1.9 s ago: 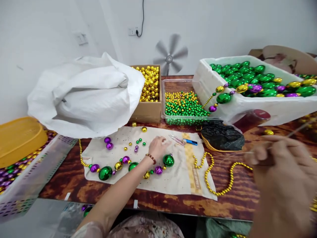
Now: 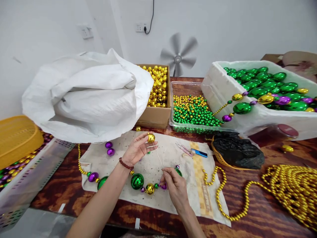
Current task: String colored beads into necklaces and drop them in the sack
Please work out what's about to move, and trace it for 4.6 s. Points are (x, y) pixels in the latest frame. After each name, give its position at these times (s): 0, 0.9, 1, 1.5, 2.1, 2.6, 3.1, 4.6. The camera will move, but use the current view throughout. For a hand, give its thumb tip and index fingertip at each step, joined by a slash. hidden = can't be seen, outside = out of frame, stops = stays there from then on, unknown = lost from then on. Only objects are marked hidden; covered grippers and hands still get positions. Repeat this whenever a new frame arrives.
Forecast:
long threading needle: (160, 159) (155, 155) (158, 155) (158, 141) (157, 147) (156, 148) (148, 151) (157, 139)
medium gold bead: (151, 138) (151, 142) (157, 149) (160, 151) (159, 156) (157, 156) (154, 159) (159, 154)
small green bead: (141, 149) (141, 149) (141, 149) (141, 149) (141, 149) (142, 148) (140, 139) (157, 146)
left hand: (150, 137)/(153, 133) (151, 143)/(154, 139) (153, 146)/(158, 142) (140, 160)/(139, 156) (133, 148)/(133, 147) (140, 150)/(141, 149) (139, 139)/(141, 137) (110, 147)/(107, 148)
right hand: (164, 171)/(161, 173) (159, 162)/(156, 165) (160, 159)/(157, 160) (161, 161)/(159, 160) (160, 163)/(159, 165) (159, 164)/(158, 165) (158, 166)/(155, 169) (160, 164)/(158, 164)

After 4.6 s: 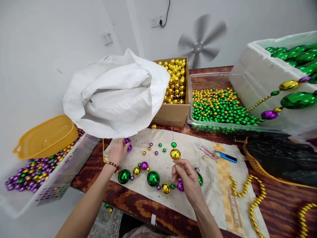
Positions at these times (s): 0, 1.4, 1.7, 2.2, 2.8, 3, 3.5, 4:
long threading needle: (173, 138) (170, 148) (166, 149) (166, 148) (169, 148) (170, 146) (172, 143) (172, 144)
medium gold bead: (175, 154) (175, 162) (172, 163) (171, 161) (171, 157) (173, 156) (178, 157) (178, 158)
small green bead: (174, 145) (171, 153) (168, 154) (168, 152) (169, 148) (170, 147) (174, 149) (175, 149)
medium purple bead: (127, 141) (161, 131) (160, 130) (162, 133) (168, 140) (168, 139) (172, 141) (172, 141)
left hand: (127, 143)/(125, 144) (159, 131)/(161, 127) (157, 130)/(160, 125) (160, 133)/(163, 127) (167, 140)/(170, 133) (163, 136)/(166, 129) (156, 153)/(158, 153) (163, 151)/(166, 151)
right hand: (177, 165)/(174, 164) (178, 171)/(174, 173) (176, 172)/(172, 175) (175, 169)/(172, 173) (174, 164)/(172, 167) (177, 161)/(175, 165) (181, 163)/(178, 168) (181, 164)/(178, 168)

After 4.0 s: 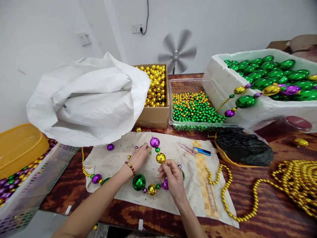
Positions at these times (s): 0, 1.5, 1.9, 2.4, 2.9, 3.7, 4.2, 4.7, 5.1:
long threading needle: (156, 145) (150, 151) (149, 152) (150, 152) (150, 152) (164, 141) (182, 133) (197, 130) (208, 128)
medium gold bead: (161, 158) (156, 161) (156, 163) (156, 163) (157, 161) (159, 155) (163, 158) (167, 162) (170, 160)
small green bead: (158, 150) (152, 153) (151, 155) (152, 155) (152, 154) (161, 148) hidden hidden hidden
medium purple bead: (155, 142) (147, 145) (147, 148) (146, 148) (146, 148) (165, 142) (180, 147) (182, 155) (185, 157)
small gold bead: hidden (137, 138) (139, 135) (140, 134) (139, 135) (166, 132) (179, 139) (184, 145) (186, 146)
left hand: (149, 153)/(151, 153) (136, 139)/(140, 136) (138, 135)/(140, 133) (139, 135)/(141, 132) (140, 136)/(141, 132) (168, 132)/(170, 130) (179, 141)/(183, 135) (183, 147)/(185, 149) (186, 148)/(188, 146)
right hand: (164, 163)/(162, 168) (160, 165)/(158, 171) (160, 167)/(159, 174) (161, 166)/(159, 174) (161, 166)/(159, 173) (171, 148)/(169, 150) (184, 132)/(183, 135) (188, 137)/(186, 139) (200, 137)/(197, 139)

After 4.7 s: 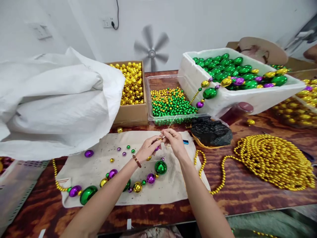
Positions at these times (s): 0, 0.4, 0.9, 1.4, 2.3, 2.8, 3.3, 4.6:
long threading needle: (171, 123) (179, 119) (216, 88) (172, 111) (140, 142) (142, 146) (138, 151) (138, 166)
partly strung multicolor bead necklace: (113, 174) (112, 175) (110, 182) (113, 174) stops
medium gold bead: (149, 157) (152, 155) (160, 155) (164, 158) stops
medium purple bead: (157, 148) (159, 148) (157, 151) (152, 159) (152, 157) stops
small gold bead: (160, 139) (163, 139) (157, 146) (153, 151) (146, 159) stops
large green bead: hidden hidden hidden hidden hidden hidden (85, 142) (123, 152)
left hand: (162, 141)/(164, 142) (164, 141)/(166, 139) (158, 148)/(160, 145) (147, 159)/(150, 158) (86, 139)/(89, 130) (78, 160)/(84, 161) (89, 141)/(84, 142) (119, 150)/(121, 141)
right hand: (164, 131)/(164, 133) (173, 129)/(172, 131) (204, 110)/(200, 116) (165, 122)/(165, 125) (137, 160)/(137, 161) (140, 165)/(140, 166) (135, 169)/(136, 171) (142, 176)/(141, 176)

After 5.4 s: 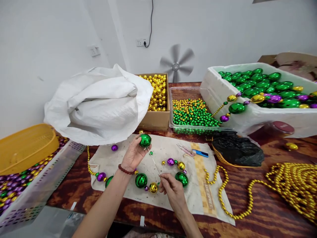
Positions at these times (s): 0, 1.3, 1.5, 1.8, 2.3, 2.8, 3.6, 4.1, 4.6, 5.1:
long threading needle: (156, 165) (155, 161) (153, 160) (152, 162) (155, 156) (158, 153) (148, 158) stops
large green bead: (145, 140) (148, 147) (146, 146) (144, 146) (152, 150) (158, 157) (152, 166) (152, 164) (151, 163) (154, 166)
small purple bead: (138, 149) (138, 149) (138, 149) (138, 149) (138, 149) (138, 149) (139, 144) (140, 144) (145, 154) (156, 166)
left hand: (142, 138)/(142, 134) (148, 146)/(147, 138) (147, 147)/(146, 139) (145, 145)/(144, 140) (153, 149)/(152, 145) (138, 149)/(140, 149) (139, 144)/(140, 142) (139, 144)/(141, 141) (144, 149)/(144, 145) (148, 150)/(150, 150)
right hand: (162, 177)/(158, 179) (158, 170)/(156, 173) (158, 169)/(155, 173) (157, 170)/(154, 174) (157, 165)/(154, 162) (162, 165)/(162, 168) (159, 173)/(159, 179) (159, 172)/(159, 178) (157, 170)/(157, 176) (161, 165)/(158, 165)

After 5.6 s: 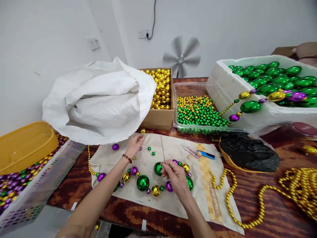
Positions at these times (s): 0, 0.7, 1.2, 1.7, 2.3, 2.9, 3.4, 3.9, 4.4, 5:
long threading needle: (162, 149) (173, 147) (164, 149) (165, 144) (152, 163) (152, 164) (150, 162) (155, 160) (159, 142) (156, 149)
medium gold bead: (143, 131) (147, 135) (149, 143) (146, 148) (139, 141) (141, 143) (139, 147) (152, 159) (161, 156) (159, 161)
left hand: (144, 137)/(146, 136) (147, 137)/(149, 134) (150, 140)/(149, 141) (145, 145)/(148, 141) (137, 138)/(141, 135) (138, 138)/(142, 137) (138, 144)/(141, 140) (150, 153)/(154, 150) (140, 150)/(142, 149) (142, 143)/(144, 143)
right hand: (163, 163)/(160, 168) (167, 165)/(161, 167) (165, 170)/(162, 170) (165, 166)/(161, 165) (159, 181)/(154, 181) (158, 179)/(154, 179) (154, 175)/(150, 176) (155, 168)/(152, 169) (164, 166)/(161, 164) (161, 168)/(159, 170)

